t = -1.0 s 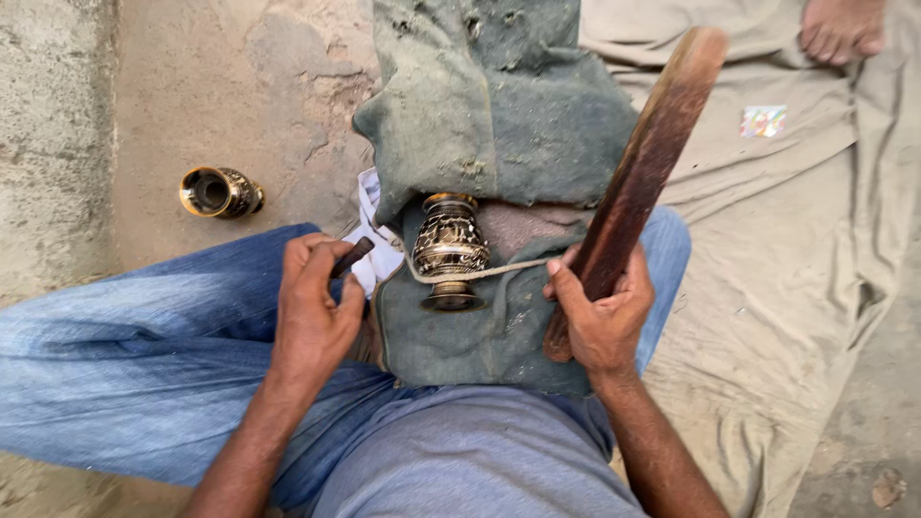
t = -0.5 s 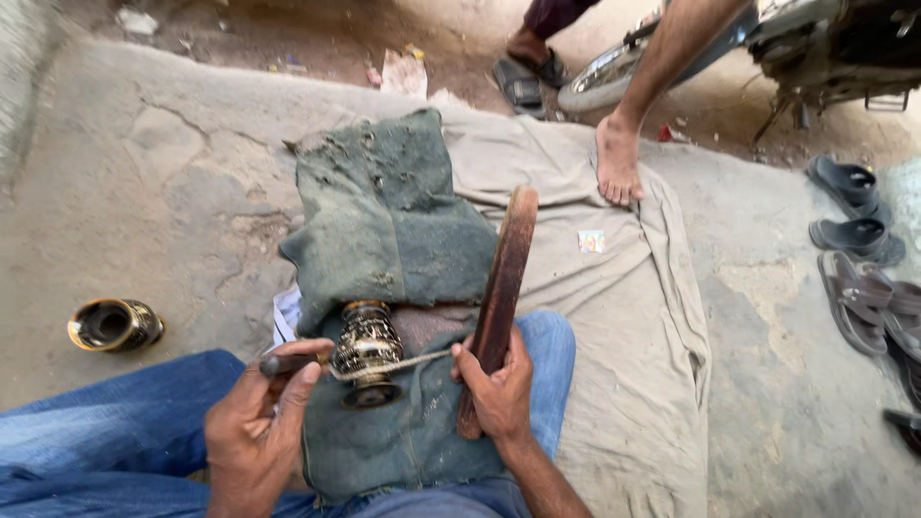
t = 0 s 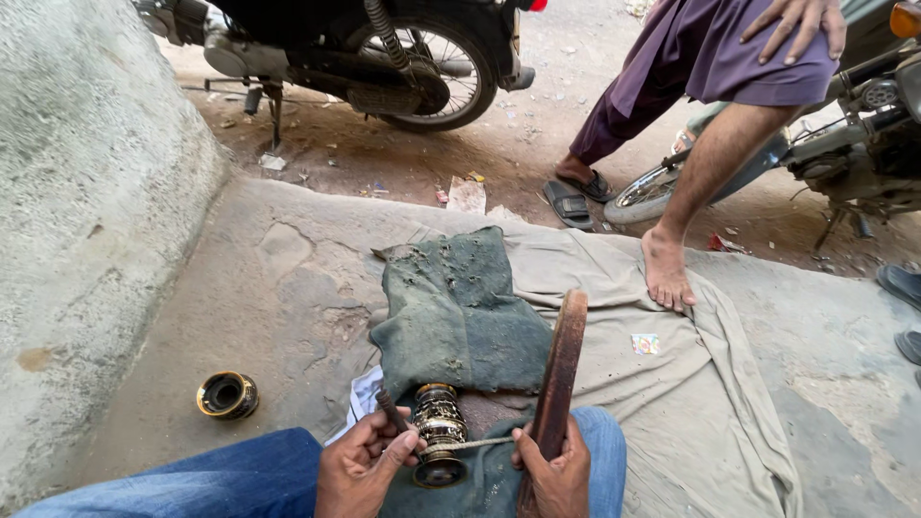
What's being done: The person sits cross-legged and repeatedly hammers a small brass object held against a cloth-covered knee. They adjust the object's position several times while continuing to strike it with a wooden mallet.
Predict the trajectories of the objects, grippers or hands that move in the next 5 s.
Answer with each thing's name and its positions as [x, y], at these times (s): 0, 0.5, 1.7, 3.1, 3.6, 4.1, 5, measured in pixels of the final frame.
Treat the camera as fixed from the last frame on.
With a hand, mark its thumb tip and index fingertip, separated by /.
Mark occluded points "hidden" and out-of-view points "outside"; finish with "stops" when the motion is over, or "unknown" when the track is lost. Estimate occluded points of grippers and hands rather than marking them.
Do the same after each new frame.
flat wooden mallet stick: [554, 400] [566, 398] [591, 405] [597, 456] [618, 433] [635, 426] [555, 376]
small dark metal chisel: [394, 416] [441, 390] [465, 408] [465, 413] [473, 410] [471, 411] [440, 407]
left hand: [409, 433]/[406, 410] [449, 413]/[447, 382] [466, 430]/[467, 389] [461, 433]/[475, 390] [461, 435]/[477, 394] [464, 435]/[481, 389] [448, 428]/[434, 384]
right hand: [518, 428]/[533, 415] [537, 458]/[549, 430] [605, 471]/[627, 431] [619, 516]/[644, 488] [624, 510]/[644, 470] [620, 516]/[640, 480] [616, 416]/[596, 373]

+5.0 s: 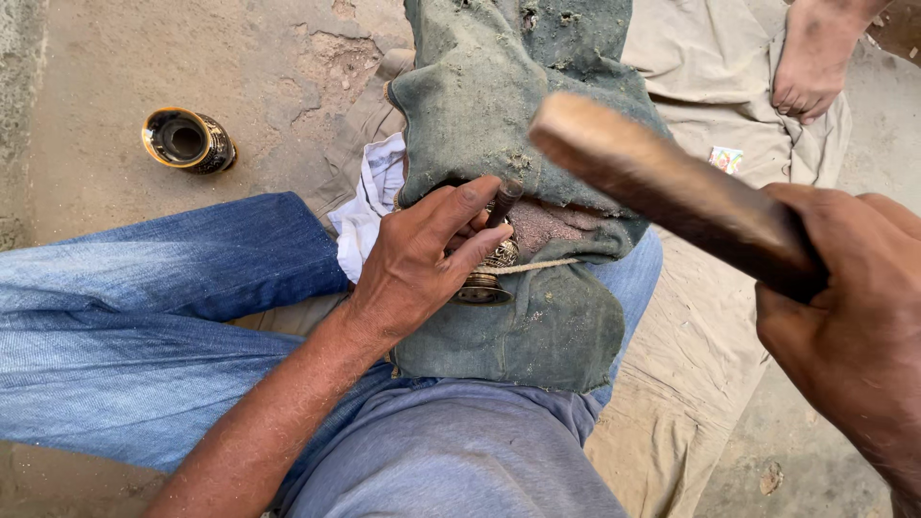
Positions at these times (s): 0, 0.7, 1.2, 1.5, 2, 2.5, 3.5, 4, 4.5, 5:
flat wooden mallet stick: [688, 199] [661, 216] [747, 183] [664, 242] [687, 225] [790, 210] [828, 174] [747, 193] [834, 208] [699, 225]
small dark metal chisel: [498, 210] [505, 212] [512, 213] [513, 215] [515, 216] [518, 215] [534, 196] [526, 204] [550, 210] [537, 211]
left hand: [503, 239]/[496, 177] [507, 245]/[509, 185] [505, 244]/[520, 188] [506, 246]/[524, 187] [507, 245]/[525, 184] [512, 243]/[537, 184] [523, 240]/[548, 172] [515, 244]/[533, 188] [542, 244]/[568, 186] [537, 246]/[559, 189]
right hand: [767, 274]/[772, 211] [742, 291]/[745, 228] [738, 279]/[769, 237] [750, 299]/[748, 255] [725, 297]/[738, 249] [739, 269]/[776, 249] [730, 263]/[760, 244] [742, 265]/[758, 240] [726, 271]/[766, 247] [719, 308]/[744, 260]

